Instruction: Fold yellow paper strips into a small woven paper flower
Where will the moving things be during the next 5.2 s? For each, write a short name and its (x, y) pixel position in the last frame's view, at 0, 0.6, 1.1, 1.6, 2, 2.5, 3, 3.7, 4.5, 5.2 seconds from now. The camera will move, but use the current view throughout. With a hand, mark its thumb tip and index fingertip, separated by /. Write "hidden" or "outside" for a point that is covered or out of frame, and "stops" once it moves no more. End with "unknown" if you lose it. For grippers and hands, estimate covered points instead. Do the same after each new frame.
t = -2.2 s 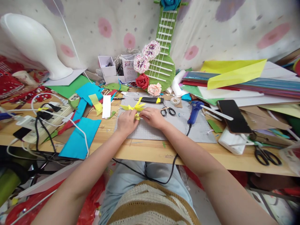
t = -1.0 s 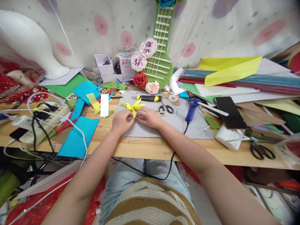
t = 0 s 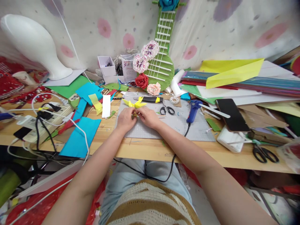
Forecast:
left hand: (134, 116)/(135, 112) (133, 117)/(134, 113) (133, 117)/(133, 113) (132, 115)/(132, 115) (135, 116)/(134, 115) (135, 115)/(134, 115) (135, 115)/(133, 116) (138, 115)/(136, 114) (141, 117)/(143, 111) (138, 114)/(136, 114)

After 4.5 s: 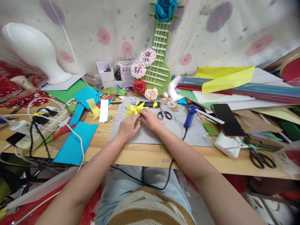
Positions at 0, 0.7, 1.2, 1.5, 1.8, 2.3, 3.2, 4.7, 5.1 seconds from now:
yellow woven paper flower: (134, 111) (132, 110) (133, 112) (133, 114) (133, 114) (133, 115) (133, 116) (135, 118) (134, 115)
left hand: (139, 121)/(141, 116) (135, 118)/(134, 118) (132, 120)/(132, 120) (133, 119)/(130, 114) (134, 119)/(132, 115) (133, 119)/(131, 119) (132, 119)/(130, 121) (133, 119)/(131, 121) (137, 118)/(134, 120)

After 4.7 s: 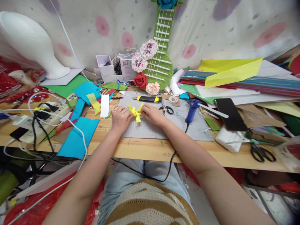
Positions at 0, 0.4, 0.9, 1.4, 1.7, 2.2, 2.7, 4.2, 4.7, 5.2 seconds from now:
left hand: (134, 115)/(132, 116) (138, 113)/(135, 116) (132, 114)/(132, 116) (134, 115)/(134, 118) (132, 112)/(129, 112) (131, 115)/(126, 109) (132, 116)/(128, 109) (137, 114)/(137, 115) stops

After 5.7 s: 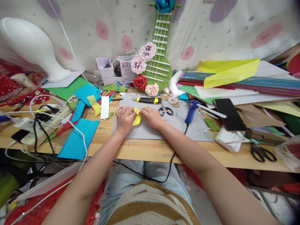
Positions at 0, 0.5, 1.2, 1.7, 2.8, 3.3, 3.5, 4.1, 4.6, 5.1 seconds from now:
left hand: (137, 113)/(137, 115) (131, 112)/(131, 108) (136, 116)/(134, 110) (139, 114)/(137, 115) (138, 114)/(138, 115) (138, 114)/(138, 116) (137, 114)/(137, 116) (135, 115)/(135, 115) (133, 107)/(131, 107) (137, 109)/(135, 109)
right hand: (141, 114)/(139, 115) (142, 112)/(140, 112) (144, 114)/(143, 113) (143, 114)/(143, 115) (142, 114)/(142, 116) (143, 115)/(142, 116) (142, 115)/(142, 115) (163, 112)/(161, 115) (150, 109)/(150, 112) (145, 110)/(144, 114)

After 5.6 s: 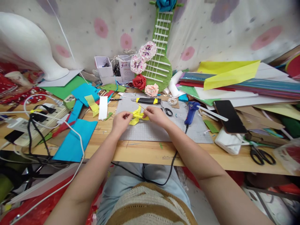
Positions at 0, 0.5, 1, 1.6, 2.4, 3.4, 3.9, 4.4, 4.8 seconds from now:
yellow woven paper flower: (137, 116) (138, 114) (138, 114) (139, 115) (140, 114) (141, 111) stops
left hand: (132, 115)/(132, 116) (134, 115)/(135, 116) (136, 115)/(138, 112) (138, 116)/(139, 115) (136, 114)/(138, 114) (138, 114)/(135, 112) (138, 113)/(134, 110) (135, 112)/(130, 106) (129, 114)/(128, 108)
right hand: (144, 112)/(144, 116) (144, 111)/(144, 115) (145, 116)/(141, 114) (145, 116)/(142, 116) (145, 115)/(143, 115) (144, 117)/(145, 115) (145, 118)/(146, 114) (141, 117)/(144, 114) (147, 110)/(147, 114)

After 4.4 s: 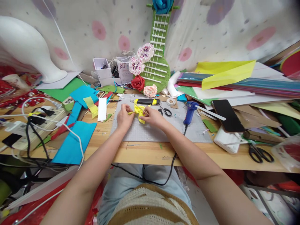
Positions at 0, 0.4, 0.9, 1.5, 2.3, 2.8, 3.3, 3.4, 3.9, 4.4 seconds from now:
yellow woven paper flower: (140, 112) (141, 112) (141, 112) (139, 111) (139, 110) (139, 110) (137, 109) (136, 109) (134, 108) (133, 108)
left hand: (134, 113)/(129, 108) (129, 115)/(128, 109) (144, 124)/(141, 113) (134, 118)/(134, 110) (130, 120)/(131, 109) (136, 124)/(141, 117) (136, 123)/(139, 120) (136, 122)/(138, 119) (134, 121)/(136, 117) (133, 117)/(136, 116)
right hand: (140, 118)/(143, 115) (147, 111)/(146, 115) (146, 116)/(145, 115) (139, 117)/(144, 111) (141, 115)/(142, 115) (142, 121)/(140, 120) (142, 120)/(140, 119) (142, 119)/(140, 118) (139, 117)/(137, 118) (139, 117)/(135, 117)

